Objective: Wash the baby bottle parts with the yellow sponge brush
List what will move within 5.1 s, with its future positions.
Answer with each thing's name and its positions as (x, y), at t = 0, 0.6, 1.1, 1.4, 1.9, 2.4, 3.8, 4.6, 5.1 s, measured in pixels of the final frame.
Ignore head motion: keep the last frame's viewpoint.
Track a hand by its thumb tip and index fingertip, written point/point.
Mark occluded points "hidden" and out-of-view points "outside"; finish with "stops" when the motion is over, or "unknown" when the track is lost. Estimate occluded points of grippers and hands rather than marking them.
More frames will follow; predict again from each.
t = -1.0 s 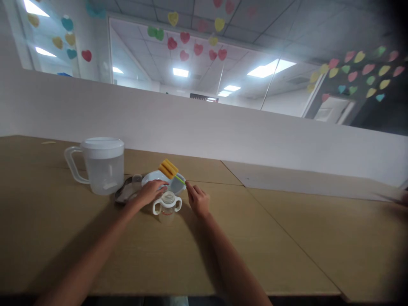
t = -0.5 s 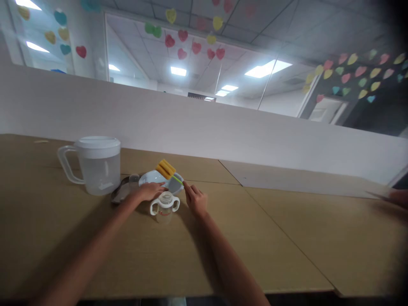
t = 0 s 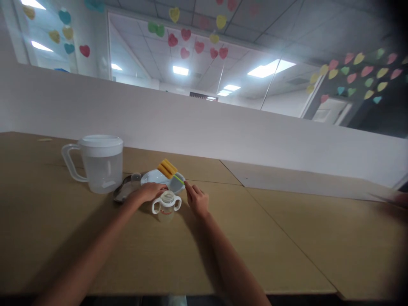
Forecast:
yellow sponge brush with green handle: (172, 173) (176, 170) (173, 181) (181, 171) (182, 169) (182, 171) (178, 177) (172, 183) (180, 173)
white bottle collar ring: hidden (153, 171) (163, 174) (151, 169) (141, 174) (137, 179) (161, 185) stops
clear bottle nipple: hidden hidden hidden hidden hidden hidden hidden (157, 179) (135, 174)
left hand: (166, 191)/(168, 192) (150, 165)/(156, 170) (165, 173)/(166, 168) (157, 170)/(150, 161) (144, 176)/(141, 163) (142, 178)/(137, 172) (167, 182)/(168, 179) (158, 178)/(158, 176) (140, 174)/(140, 173)
right hand: (187, 188)/(184, 182) (189, 187)/(186, 182) (186, 193)/(183, 189) (191, 186)/(189, 185) (192, 186)/(190, 183) (192, 187)/(190, 186) (191, 190)/(188, 191) (188, 193)/(185, 191) (192, 190)/(189, 188)

